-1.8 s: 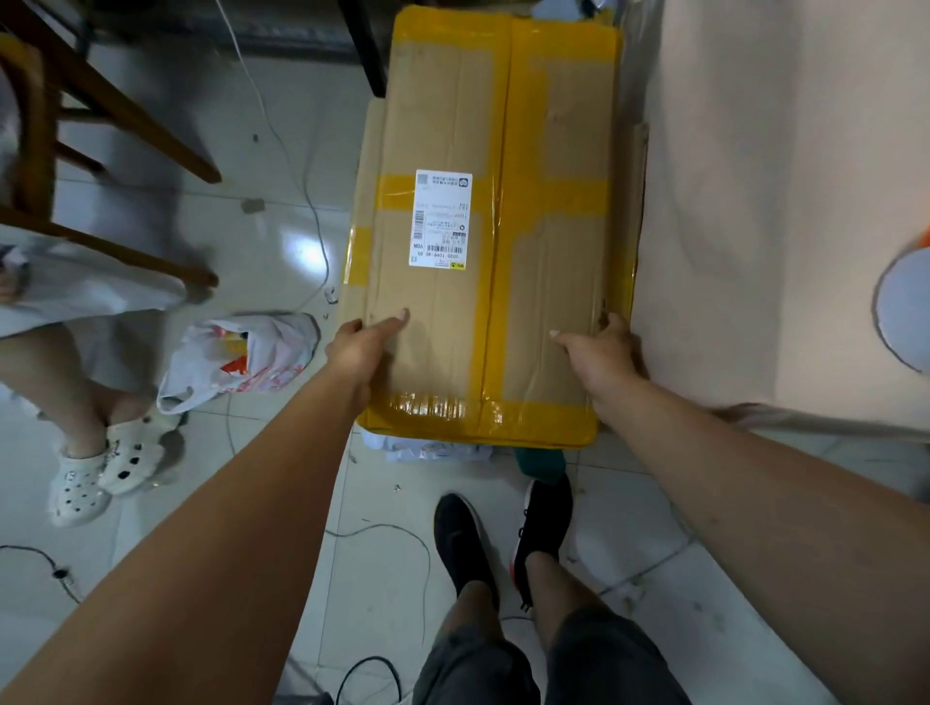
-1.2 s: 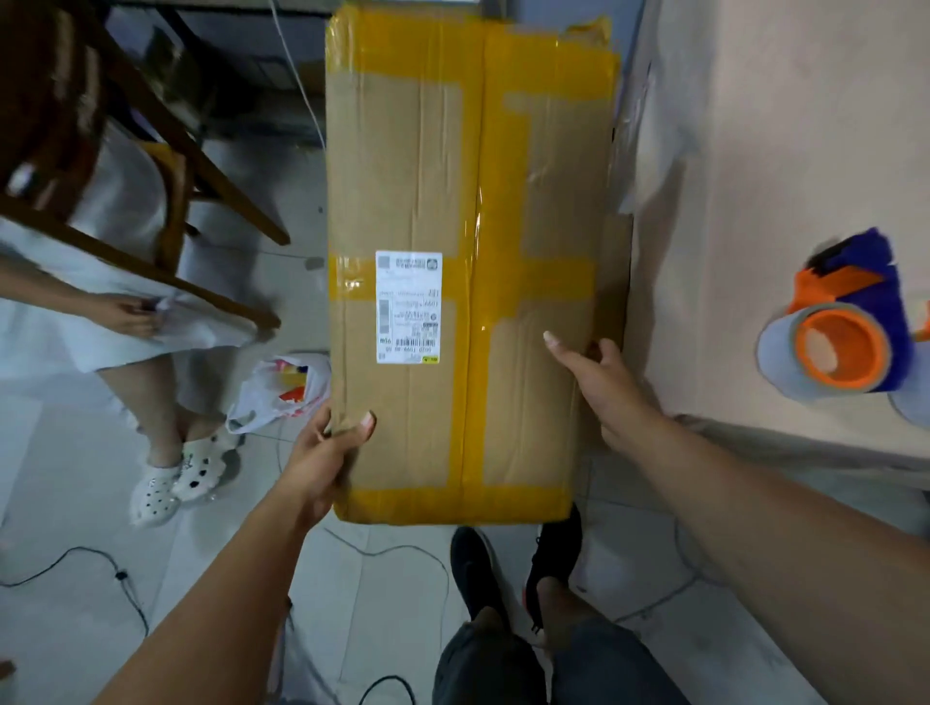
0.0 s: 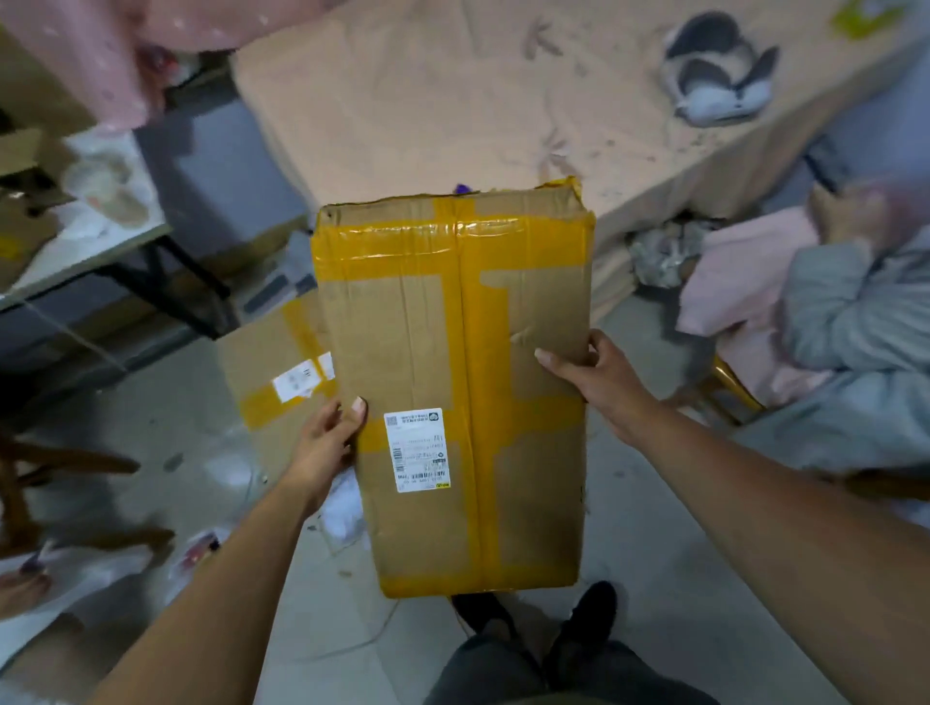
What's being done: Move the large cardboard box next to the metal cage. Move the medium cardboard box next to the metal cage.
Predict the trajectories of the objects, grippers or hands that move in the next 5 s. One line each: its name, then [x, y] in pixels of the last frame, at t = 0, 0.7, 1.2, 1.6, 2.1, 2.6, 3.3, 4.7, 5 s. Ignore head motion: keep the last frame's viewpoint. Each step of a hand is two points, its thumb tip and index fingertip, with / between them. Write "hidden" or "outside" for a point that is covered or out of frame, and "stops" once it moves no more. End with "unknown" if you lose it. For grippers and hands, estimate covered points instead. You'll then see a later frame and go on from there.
long cardboard box with yellow tape: [465, 407] outside outside outside outside outside outside outside outside
left hand: [366, 402]/[377, 401] [886, 468]/[892, 466] outside outside outside outside outside outside outside
right hand: [540, 352]/[562, 331] outside outside outside outside outside outside outside outside

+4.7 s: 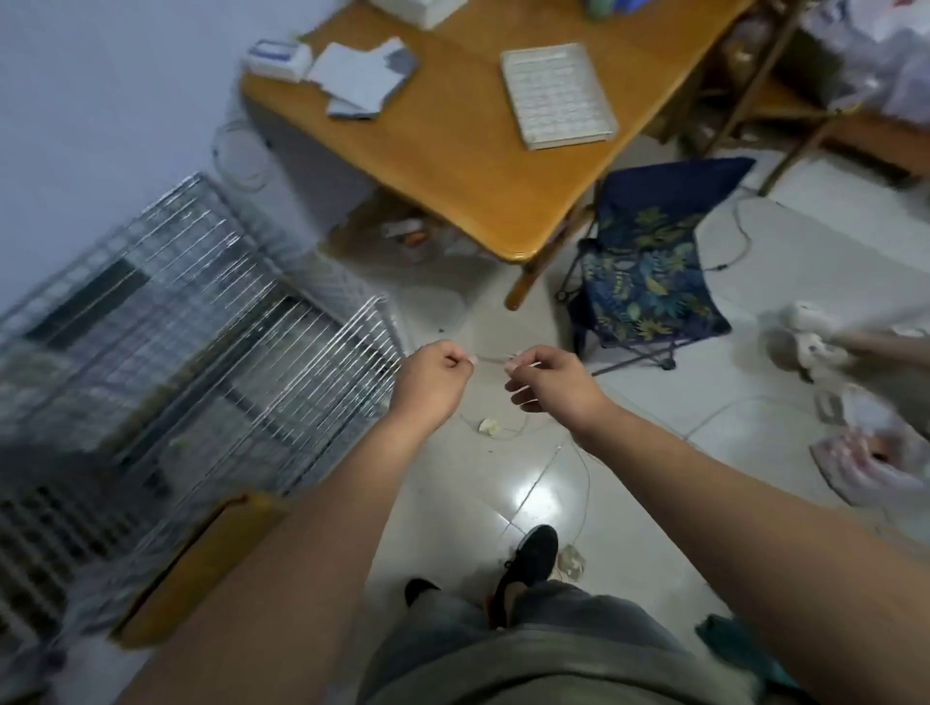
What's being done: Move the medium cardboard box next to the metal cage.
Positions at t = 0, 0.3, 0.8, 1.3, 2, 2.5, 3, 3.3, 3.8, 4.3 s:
left hand: [473, 362]/[470, 373] [603, 350]/[605, 357] [826, 478]/[821, 483] outside outside outside outside outside outside outside
right hand: [510, 371]/[512, 376] [669, 378]/[669, 378] [884, 576]/[884, 580] outside outside outside outside outside outside outside

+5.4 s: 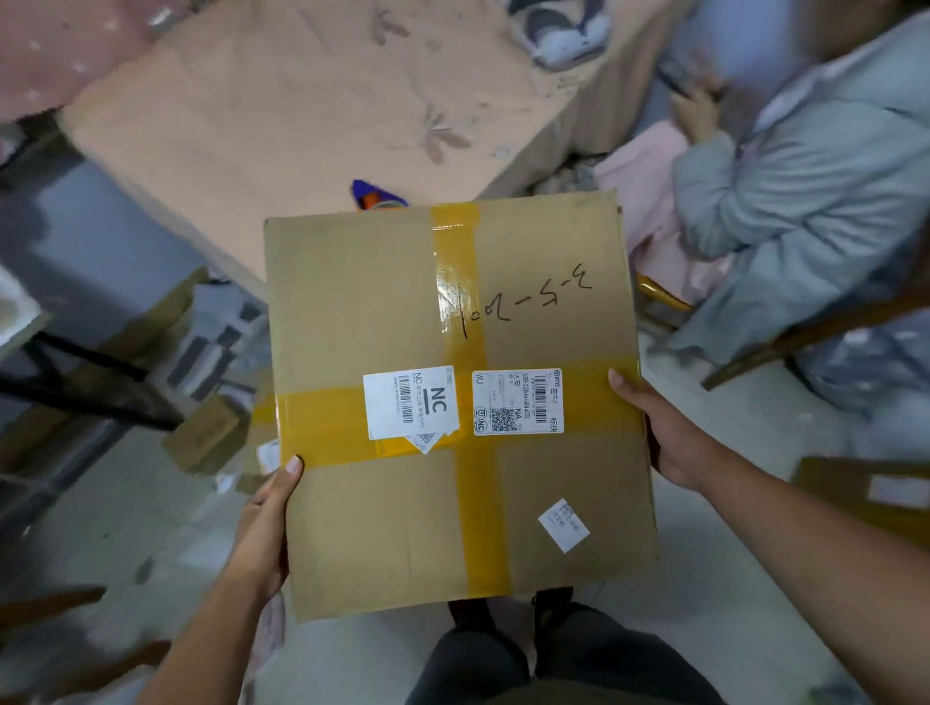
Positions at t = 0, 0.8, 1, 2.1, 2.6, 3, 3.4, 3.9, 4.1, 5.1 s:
square cardboard box with crossed tape: [462, 407] [758, 477] [808, 500] [809, 515] [776, 502] [732, 497] [712, 479] [731, 481] [755, 491] [812, 515]
left hand: [303, 462]/[324, 461] [699, 382]/[670, 409] [787, 393]/[749, 411] outside/[877, 403] [920, 394]/[878, 403] [872, 402]/[837, 404] [855, 406]/[825, 404] [925, 413]/[892, 427] outside/[911, 428] outside
right hand: [608, 373]/[599, 366] outside outside outside outside/[904, 607] [901, 597]/[841, 575] [855, 569]/[817, 551] [867, 575]/[840, 552] [886, 589]/[855, 556] outside

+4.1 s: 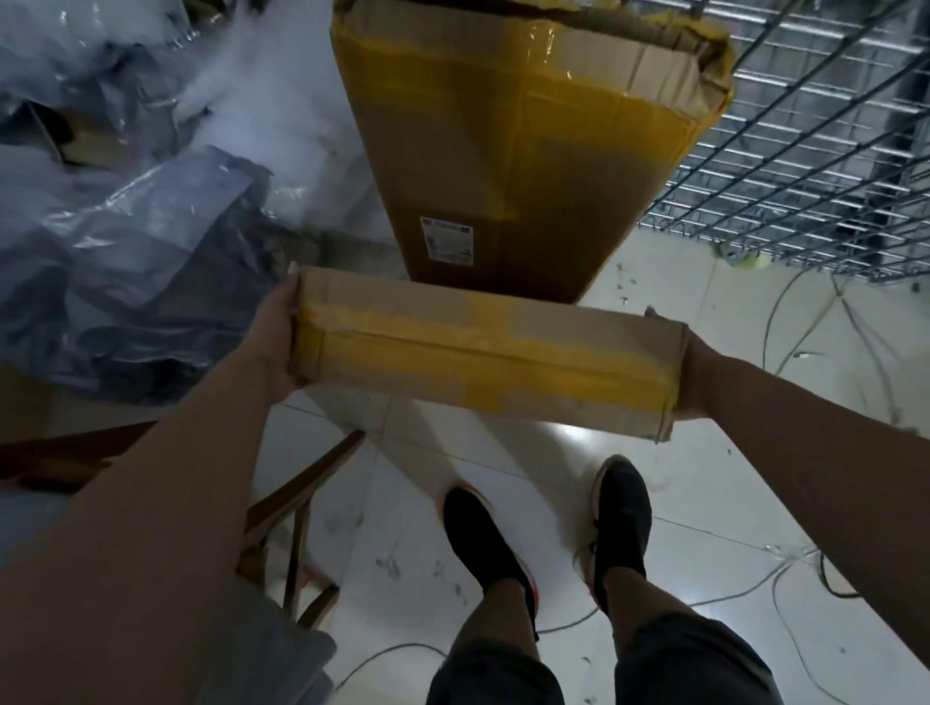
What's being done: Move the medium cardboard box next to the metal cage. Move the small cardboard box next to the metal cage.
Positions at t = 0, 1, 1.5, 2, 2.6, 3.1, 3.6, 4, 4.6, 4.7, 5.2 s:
square cardboard box with crossed tape: [487, 353] [496, 285] [506, 303] stops
left hand: [303, 265]/[336, 293] [376, 253]/[344, 222] [524, 271]/[511, 286] unknown
right hand: [638, 310]/[604, 362] [699, 278]/[706, 266] [670, 303]/[694, 329] unknown

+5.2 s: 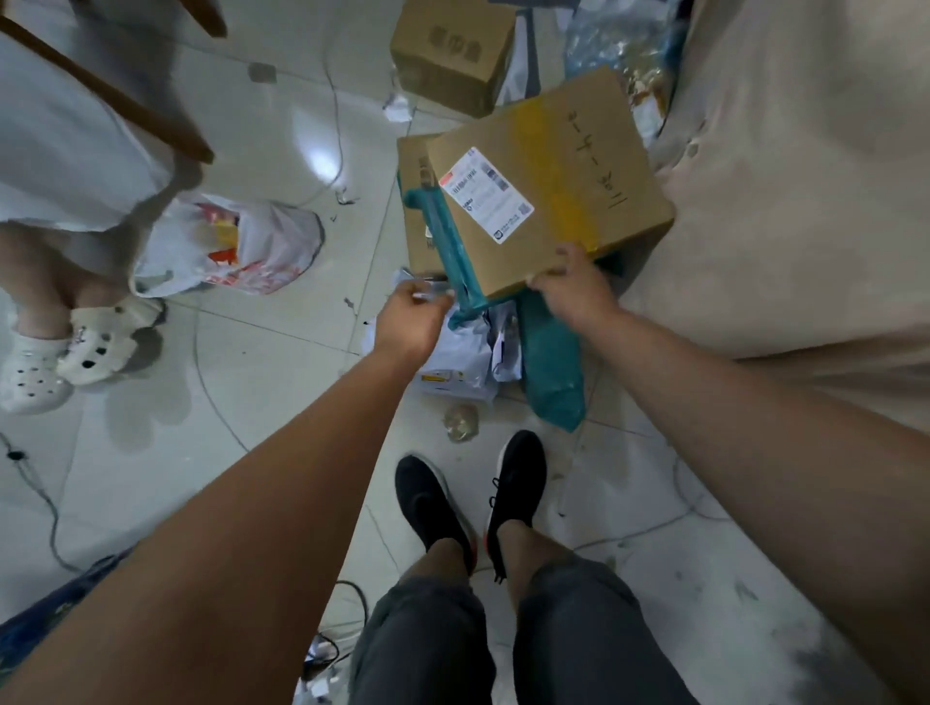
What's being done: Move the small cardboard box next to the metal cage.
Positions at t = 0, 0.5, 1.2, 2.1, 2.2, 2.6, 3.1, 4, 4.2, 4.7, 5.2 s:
small cardboard box marked 3-4-3011: [549, 182] [541, 181] [495, 201] [837, 598] outside outside outside outside outside outside outside
left hand: [451, 290]/[436, 290] [482, 241]/[464, 239] [388, 251]/[397, 236] [360, 502]/[455, 381] outside/[837, 601] unknown
right hand: [522, 275]/[548, 251] [606, 215]/[663, 184] [593, 206]/[622, 218] outside unknown

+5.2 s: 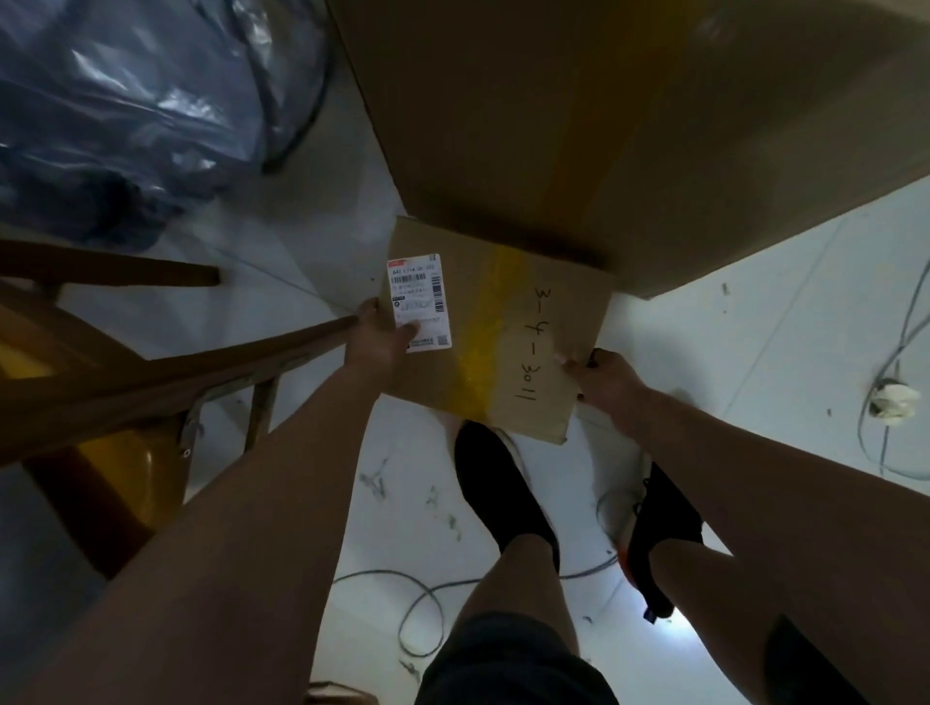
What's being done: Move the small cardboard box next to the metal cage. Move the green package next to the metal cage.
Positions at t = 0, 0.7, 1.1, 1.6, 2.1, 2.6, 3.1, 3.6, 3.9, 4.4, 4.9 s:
small cardboard box marked 3-4-3011: [494, 329] [492, 320] [506, 348] [506, 348] [506, 348] [506, 348] hidden hidden hidden hidden hidden
left hand: [416, 326]/[385, 307] [438, 306]/[416, 288] [445, 292]/[453, 279] unknown
right hand: [556, 353]/[568, 363] [531, 323]/[555, 332] [524, 313]/[537, 321] unknown

